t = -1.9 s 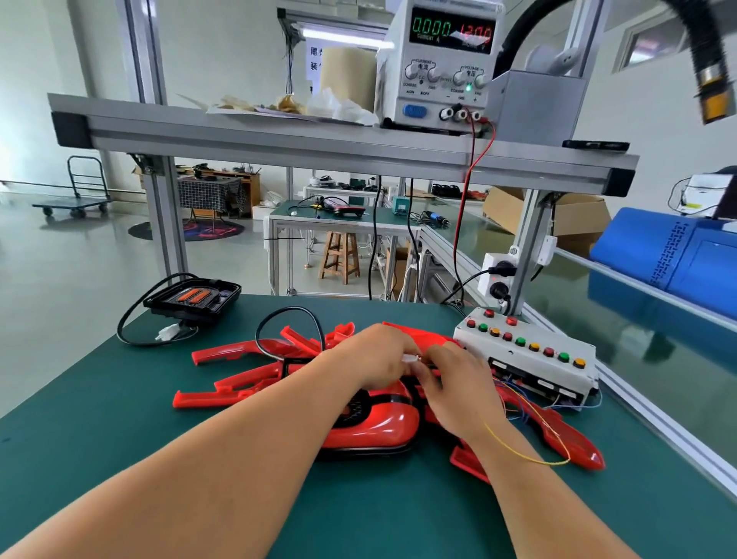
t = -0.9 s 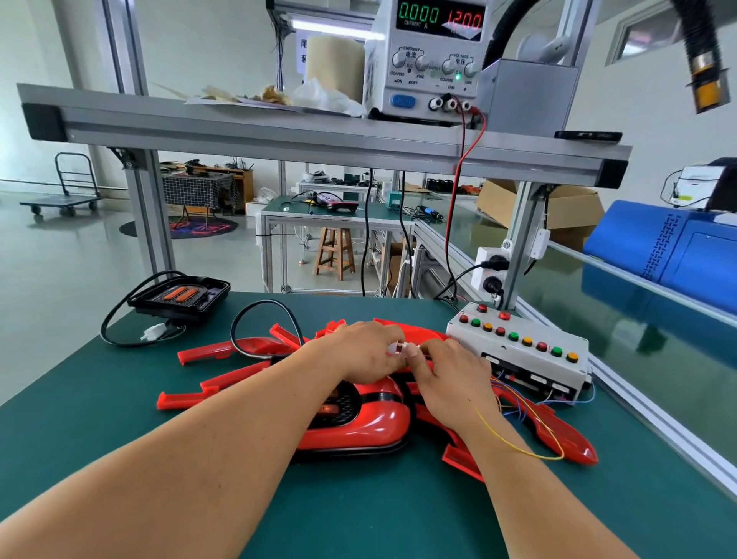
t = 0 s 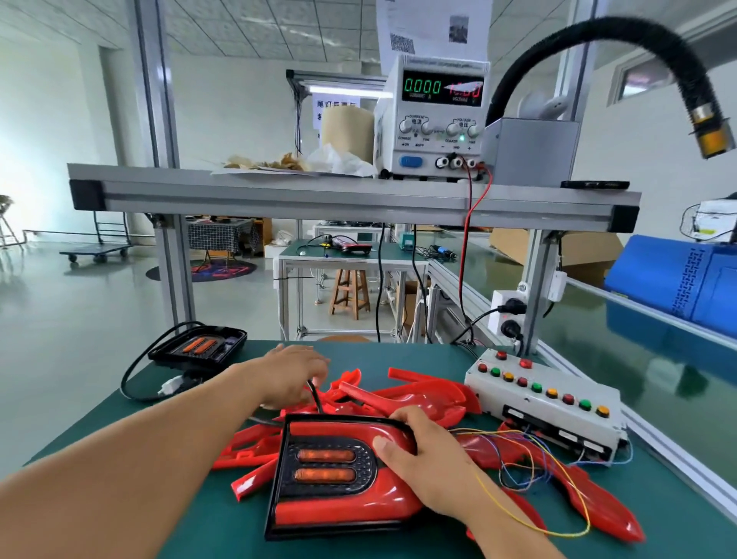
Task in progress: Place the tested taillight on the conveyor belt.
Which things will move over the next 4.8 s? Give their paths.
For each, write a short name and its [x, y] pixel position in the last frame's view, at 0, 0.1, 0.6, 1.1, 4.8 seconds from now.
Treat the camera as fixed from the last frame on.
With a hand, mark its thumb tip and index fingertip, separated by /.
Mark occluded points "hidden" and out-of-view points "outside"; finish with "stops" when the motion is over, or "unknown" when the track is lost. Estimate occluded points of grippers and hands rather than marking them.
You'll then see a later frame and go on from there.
red and black taillight with cable: [343, 473] [344, 474] [344, 466] [339, 415] hidden
left hand: [308, 393]/[321, 384] [311, 384]/[319, 373] [206, 370]/[219, 377] [229, 446]/[223, 426] unknown
right hand: [374, 435]/[382, 420] [372, 439]/[384, 424] [371, 438]/[378, 408] [364, 410]/[368, 417] unknown

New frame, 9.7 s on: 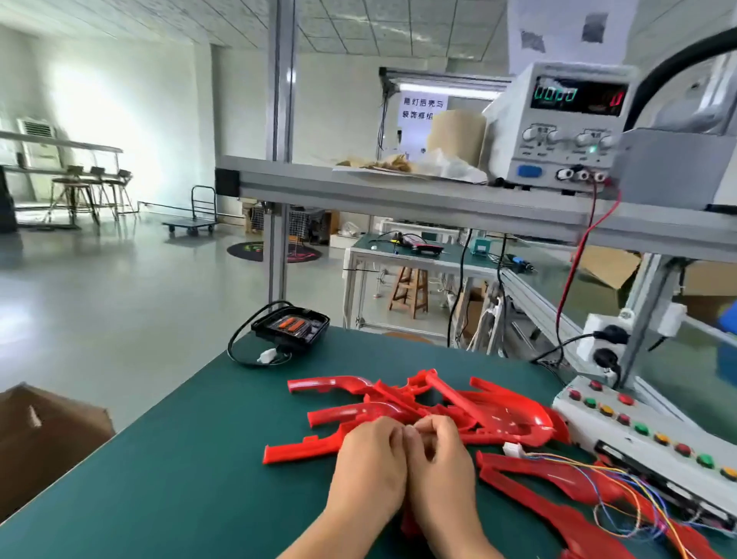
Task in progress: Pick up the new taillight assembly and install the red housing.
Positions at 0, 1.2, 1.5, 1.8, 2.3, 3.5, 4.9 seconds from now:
black taillight base with orange strips: [291, 327] [305, 323] [330, 310] [425, 399] [478, 406] [422, 470] [414, 486]
curved red housing piece: [409, 522] [409, 522] [409, 522] [409, 522] [409, 522] [424, 413] [440, 438]
left hand: [396, 424]/[409, 434] [292, 336]/[290, 338] [328, 347]/[326, 341] [361, 414]/[384, 394] [411, 490]/[409, 495] [384, 400]/[406, 379] [400, 421]/[420, 410]
right hand: [403, 428]/[406, 435] [392, 438]/[394, 437] [395, 429]/[396, 429] [518, 370]/[473, 368] [545, 395]/[495, 404] [486, 413]/[461, 426] [490, 400]/[445, 422]

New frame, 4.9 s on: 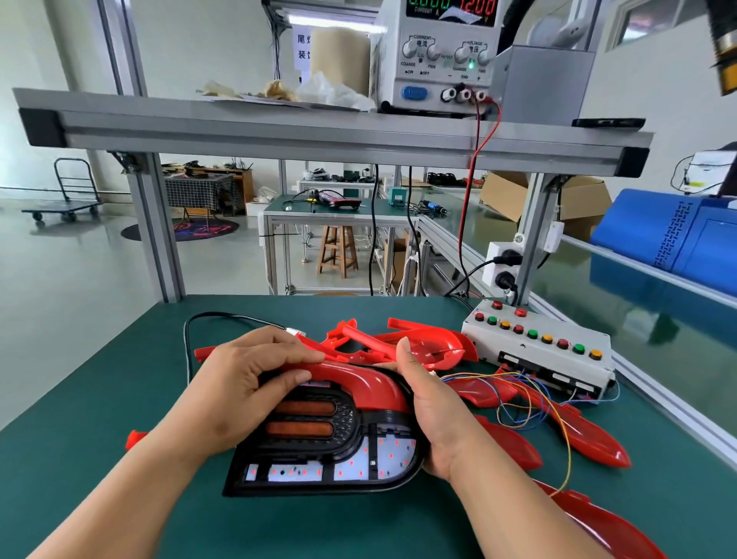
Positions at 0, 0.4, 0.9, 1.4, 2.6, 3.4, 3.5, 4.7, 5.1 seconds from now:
black taillight base with orange strips: [328, 436] [328, 436] [339, 426] [335, 429] [329, 433] [325, 415] stops
curved red housing piece: [346, 382] [345, 380] [339, 371] [333, 371] [335, 386] [335, 369] stops
left hand: [308, 374]/[327, 359] [305, 378]/[328, 359] [302, 371]/[316, 351] [304, 367]/[307, 358] [298, 384]/[311, 371] [283, 352]/[299, 331] [281, 351]/[287, 314] [290, 354]/[294, 341] [291, 356]/[294, 348]
right hand: [399, 334]/[360, 365] [365, 363]/[358, 381] [378, 363]/[370, 371] [378, 368]/[369, 362] [367, 404]/[370, 362] [376, 374]/[360, 373] [377, 375]/[361, 369] [369, 379]/[363, 361] [367, 378]/[358, 365]

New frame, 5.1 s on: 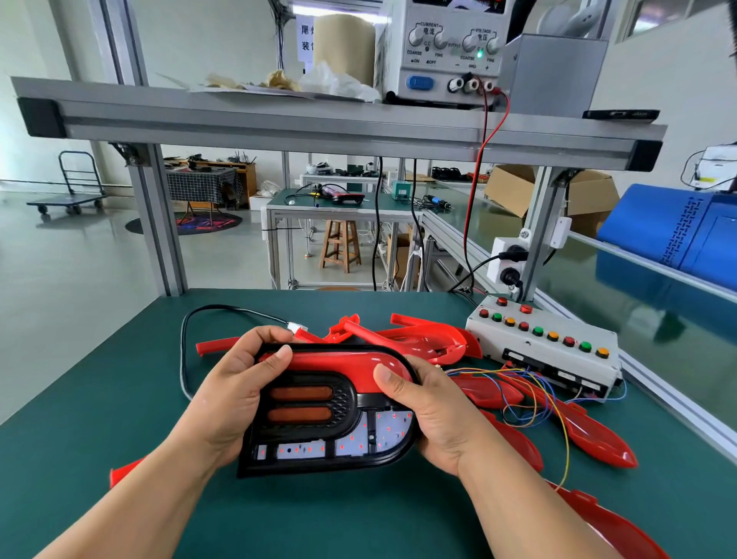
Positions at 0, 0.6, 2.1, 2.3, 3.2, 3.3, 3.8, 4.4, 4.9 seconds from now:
black taillight base with orange strips: [329, 410] [344, 419] [354, 423] [354, 423] [346, 425] [346, 424] [346, 420] [347, 415] [343, 412]
curved red housing piece: [341, 364] [360, 369] [364, 366] [363, 366] [354, 367] [354, 365] [355, 369] [351, 367] [349, 366]
left hand: [293, 352]/[296, 343] [322, 358]/[326, 355] [309, 378]/[323, 360] [310, 378]/[324, 359] [311, 372]/[324, 354] [312, 363]/[321, 347] [313, 375]/[322, 357] [297, 364]/[310, 340] [304, 366]/[310, 345]
right hand: [370, 374]/[361, 361] [414, 330]/[378, 360] [418, 331]/[381, 362] [417, 331]/[381, 360] [383, 352]/[369, 372] [391, 344]/[368, 367] [385, 347]/[368, 369] [382, 361]/[372, 368] [385, 363]/[371, 367]

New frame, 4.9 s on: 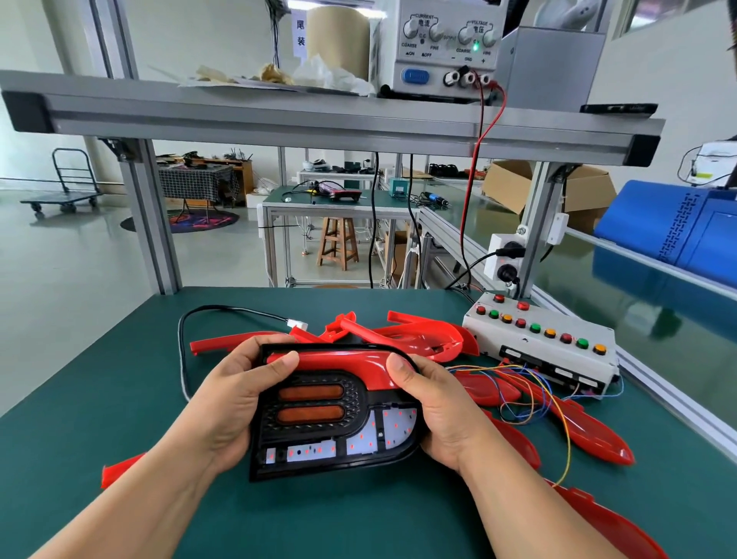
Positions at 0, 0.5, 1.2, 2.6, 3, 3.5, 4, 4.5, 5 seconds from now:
black taillight base with orange strips: [336, 411] [339, 407] [337, 390] [316, 402] [316, 402] [316, 402] [316, 402] [318, 398] [306, 387]
curved red housing piece: [343, 364] [343, 360] [341, 348] [331, 359] [331, 359] [331, 359] [331, 359] [332, 359] [331, 346]
curved red housing piece: [515, 440] [515, 440] [515, 440] [407, 366] [348, 377] [329, 394] [328, 401] [334, 406] [327, 406]
left hand: [298, 365]/[304, 344] [293, 354]/[305, 337] [278, 342]/[303, 344] [301, 349]/[315, 307] [312, 370]/[328, 356] [292, 393]/[305, 387] [297, 389]/[311, 385] [302, 407]/[311, 401] [288, 412]/[300, 365]
right hand: [381, 362]/[366, 365] [381, 360]/[380, 358] [387, 354]/[373, 352] [439, 367]/[430, 379] [391, 361]/[389, 361] [369, 372]/[368, 376] [371, 372]/[375, 382] [370, 370]/[387, 367] [356, 379]/[361, 366]

